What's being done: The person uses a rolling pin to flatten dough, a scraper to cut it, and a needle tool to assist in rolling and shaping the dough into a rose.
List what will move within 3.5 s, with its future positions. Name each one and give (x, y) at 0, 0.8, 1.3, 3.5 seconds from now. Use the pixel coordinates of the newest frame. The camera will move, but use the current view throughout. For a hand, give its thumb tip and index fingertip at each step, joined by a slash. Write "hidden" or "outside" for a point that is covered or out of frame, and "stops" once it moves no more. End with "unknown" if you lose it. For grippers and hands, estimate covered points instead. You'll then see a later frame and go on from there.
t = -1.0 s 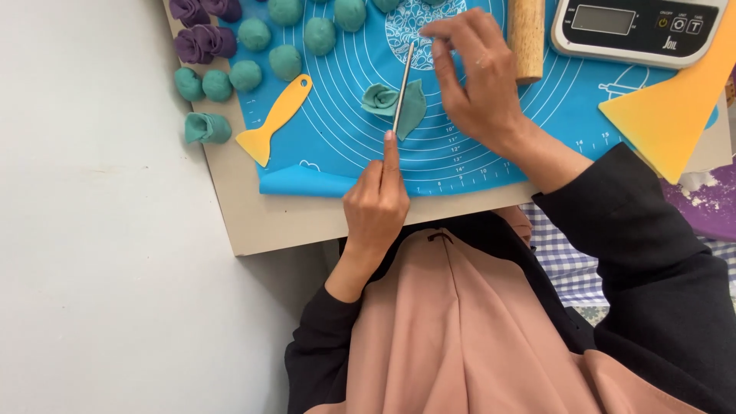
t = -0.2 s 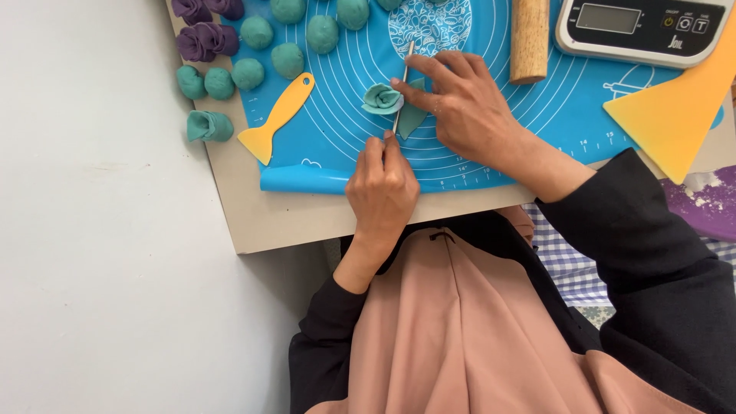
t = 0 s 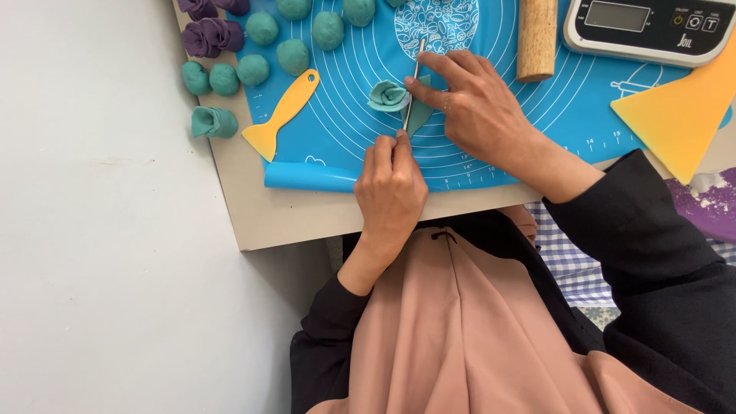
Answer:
thin metal needle tool: (411, 103) (426, 105) (439, 107) (448, 116)
left hand: (399, 143)/(402, 133) (413, 157)/(420, 135) (437, 160)/(438, 136) outside/(258, 3)
right hand: (450, 92)/(409, 82) (460, 101)/(425, 85) (460, 100)/(438, 90) (325, 264)/(314, 243)

